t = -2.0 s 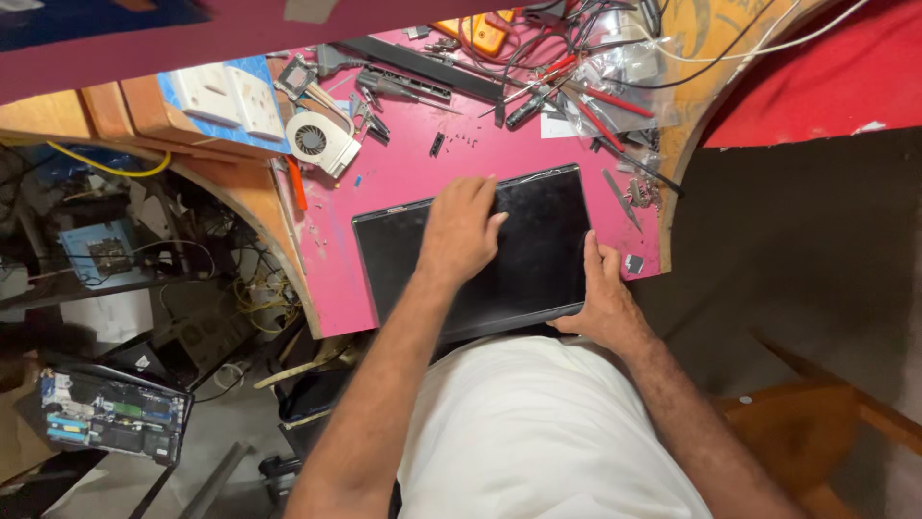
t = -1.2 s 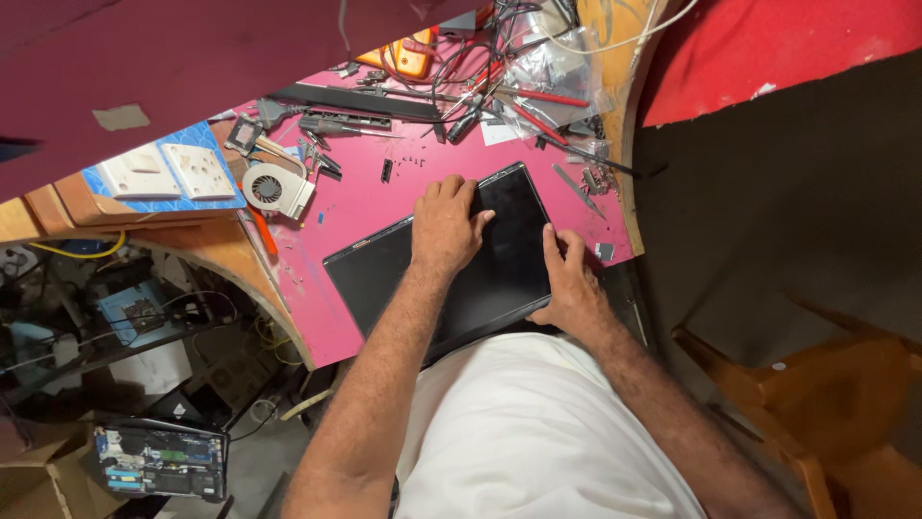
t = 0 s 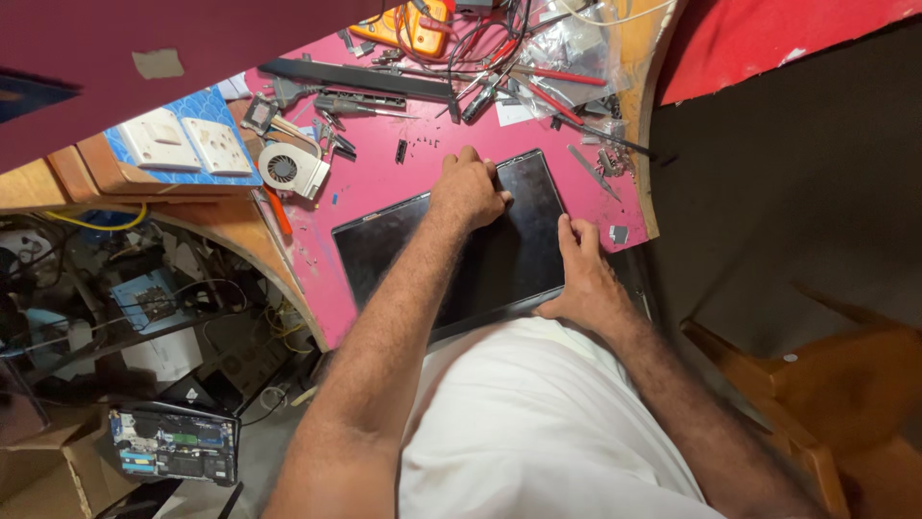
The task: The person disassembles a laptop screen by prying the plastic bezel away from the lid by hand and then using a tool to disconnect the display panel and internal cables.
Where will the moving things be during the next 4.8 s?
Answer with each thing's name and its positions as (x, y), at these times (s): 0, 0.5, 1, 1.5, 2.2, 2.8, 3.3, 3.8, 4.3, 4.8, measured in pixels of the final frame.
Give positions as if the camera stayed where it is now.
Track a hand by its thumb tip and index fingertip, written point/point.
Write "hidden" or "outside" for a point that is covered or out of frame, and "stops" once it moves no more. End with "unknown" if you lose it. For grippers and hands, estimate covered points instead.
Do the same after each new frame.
black laptop screen assembly: (455, 252) (455, 251) (454, 250) (472, 250) (475, 248) (456, 255) (454, 249) stops
left hand: (507, 200)/(489, 178) (502, 196)/(490, 177) (497, 193)/(487, 177) (512, 193)/(502, 171) (501, 192)/(500, 171) (492, 198)/(488, 181) (492, 204)/(488, 175) (491, 205)/(490, 173) (491, 211)/(492, 178) (508, 199)/(488, 185)
right hand: (537, 314)/(567, 215) (540, 302)/(564, 214) (527, 272)/(566, 198) (543, 236)/(567, 190) (551, 241)/(563, 188) (537, 218)/(546, 176) (537, 212)/(556, 159) (536, 212)/(547, 167) (532, 211)/(545, 170) (540, 211)/(543, 168)

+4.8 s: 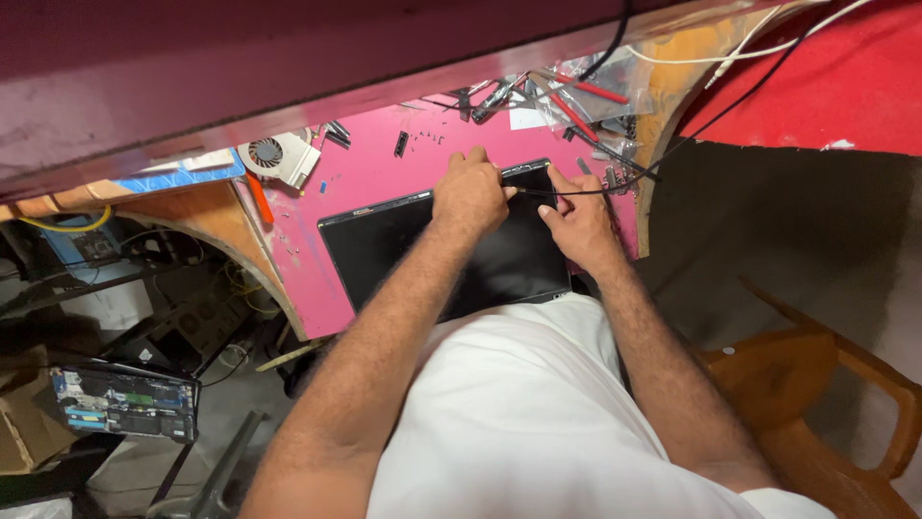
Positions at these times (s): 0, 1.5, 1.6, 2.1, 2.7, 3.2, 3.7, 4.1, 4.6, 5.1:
left hand: (513, 199)/(492, 181) (515, 182)/(489, 180) (515, 183)/(489, 179) (516, 186)/(492, 174) (527, 173)/(493, 166) (524, 171)/(495, 170) (524, 172)/(494, 169) (522, 172)/(493, 168) (520, 169)/(494, 166) (517, 182)/(483, 164)
right hand: (542, 212)/(549, 168) (557, 193)/(556, 176) (559, 195)/(554, 176) (552, 195)/(546, 186) (567, 224)/(539, 189) (568, 200)/(541, 162) (567, 213)/(544, 174) (563, 227)/(545, 191) (555, 263)/(557, 226) (559, 301)/(560, 290)

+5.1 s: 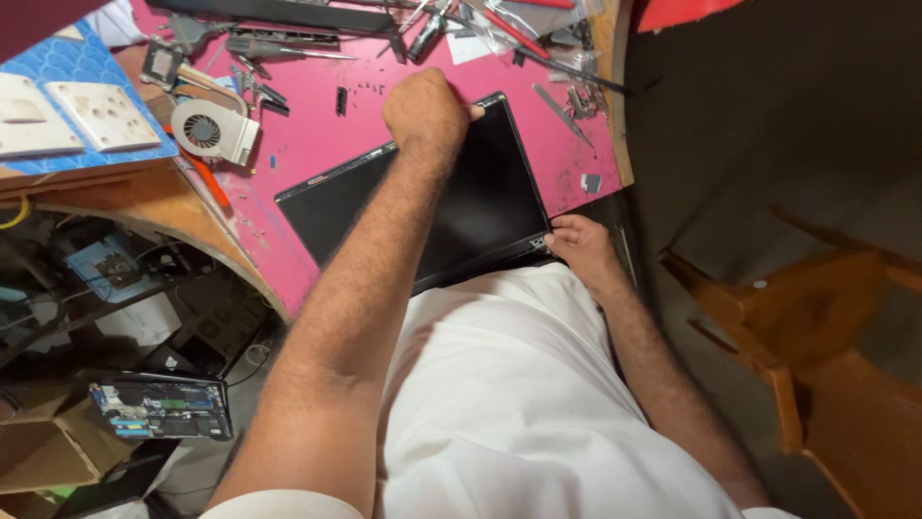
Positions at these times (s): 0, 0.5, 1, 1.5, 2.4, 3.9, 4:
black laptop screen assembly: (416, 205) (426, 207) (446, 212) (458, 237) (423, 257) (413, 257) (414, 258)
left hand: (479, 111)/(440, 97) (480, 113)/(436, 104) (472, 87)/(442, 127) (442, 70)/(425, 141) (407, 94)/(397, 167) (442, 122)/(386, 175) (443, 121)/(385, 174)
right hand: (548, 239)/(549, 228) (547, 216)/(546, 227) (550, 233)/(528, 220) (576, 285)/(555, 245) (524, 186)/(553, 215) (561, 241)/(553, 211) (563, 244)/(553, 214)

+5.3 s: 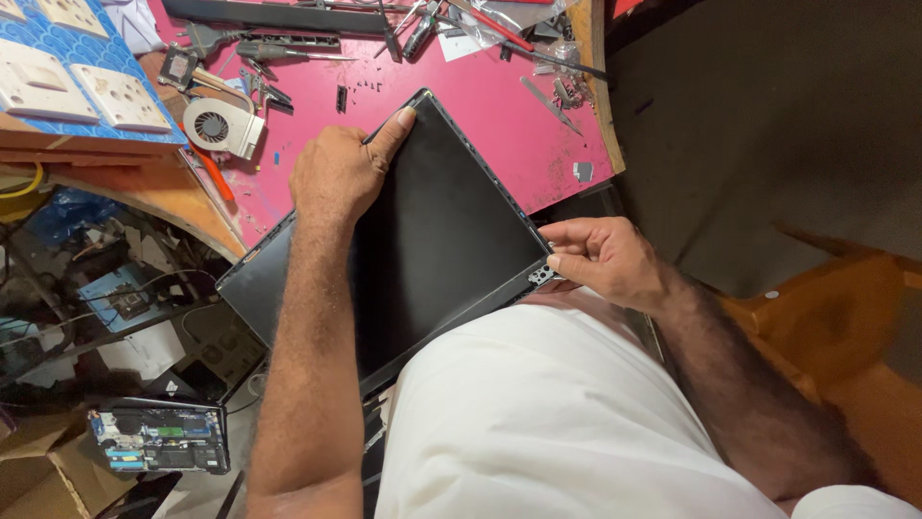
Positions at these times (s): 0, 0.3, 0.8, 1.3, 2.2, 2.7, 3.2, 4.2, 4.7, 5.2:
black laptop screen assembly: (392, 251) (396, 248) (384, 215) (383, 184) (386, 192) (381, 195) (380, 193) (370, 185) stops
left hand: (411, 117)/(367, 180) (415, 113)/(367, 174) (424, 83)/(369, 135) (449, 82)/(393, 112) (383, 189)/(348, 176) (342, 267)/(294, 269) (320, 272)/(286, 270) (325, 281)/(301, 252) (325, 276)/(264, 264) (459, 232)/(455, 208)
right hand: (555, 260)/(527, 240) (560, 264)/(530, 231) (548, 255)/(524, 210) (521, 232)/(509, 195) (511, 177)/(512, 141) (493, 175)/(500, 134) (513, 166)/(492, 129) (515, 164)/(497, 117) (512, 155)/(504, 112) (506, 152)/(500, 113)

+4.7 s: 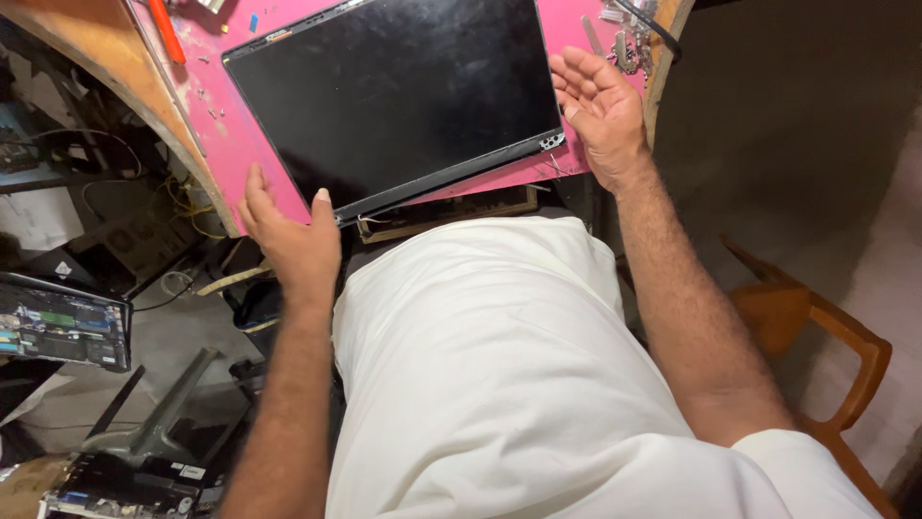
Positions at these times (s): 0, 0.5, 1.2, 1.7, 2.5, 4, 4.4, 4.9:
black laptop screen assembly: (401, 95) (396, 94) (397, 94) (388, 92) (392, 94) (382, 90) stops
left hand: (321, 191)/(251, 158) (496, 174)/(500, 146) (498, 163)/(505, 137) (497, 163)/(503, 139) (493, 159)/(493, 150) (498, 155)/(501, 128) (495, 159)/(496, 133) (498, 159)/(496, 138)
right hand: (563, 104)/(568, 52) (559, 98)/(565, 51) (561, 98)/(567, 57) (557, 140)/(553, 116) (556, 148)/(559, 128) (516, 181)/(520, 169) (554, 131)/(560, 133) (550, 127)/(557, 131)

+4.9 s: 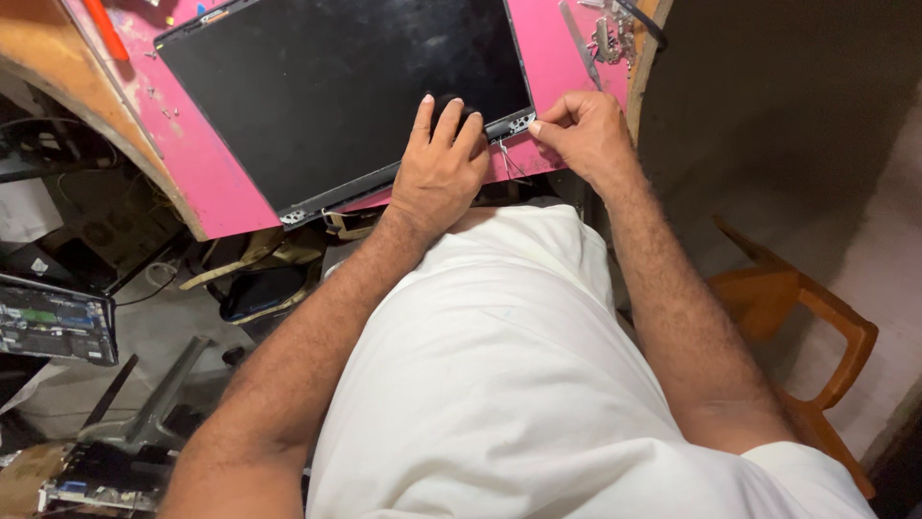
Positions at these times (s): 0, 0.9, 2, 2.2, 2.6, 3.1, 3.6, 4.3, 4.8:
black laptop screen assembly: (353, 84) (367, 64) (370, 83) (370, 83) (366, 84) (371, 82) (372, 80) (365, 82) (363, 82)
left hand: (478, 158)/(476, 137) (467, 139)/(466, 134) (496, 170)/(510, 135) (504, 164)/(517, 129) (514, 148)/(509, 147) (512, 147)/(508, 149) stops
right hand: (533, 124)/(540, 128) (534, 125)/(538, 126) (546, 107)/(552, 119) (546, 105)/(552, 118) (542, 107)/(547, 117) (543, 106)/(551, 113) (544, 107)/(566, 105) (538, 116)/(567, 95) (537, 114)/(572, 92)

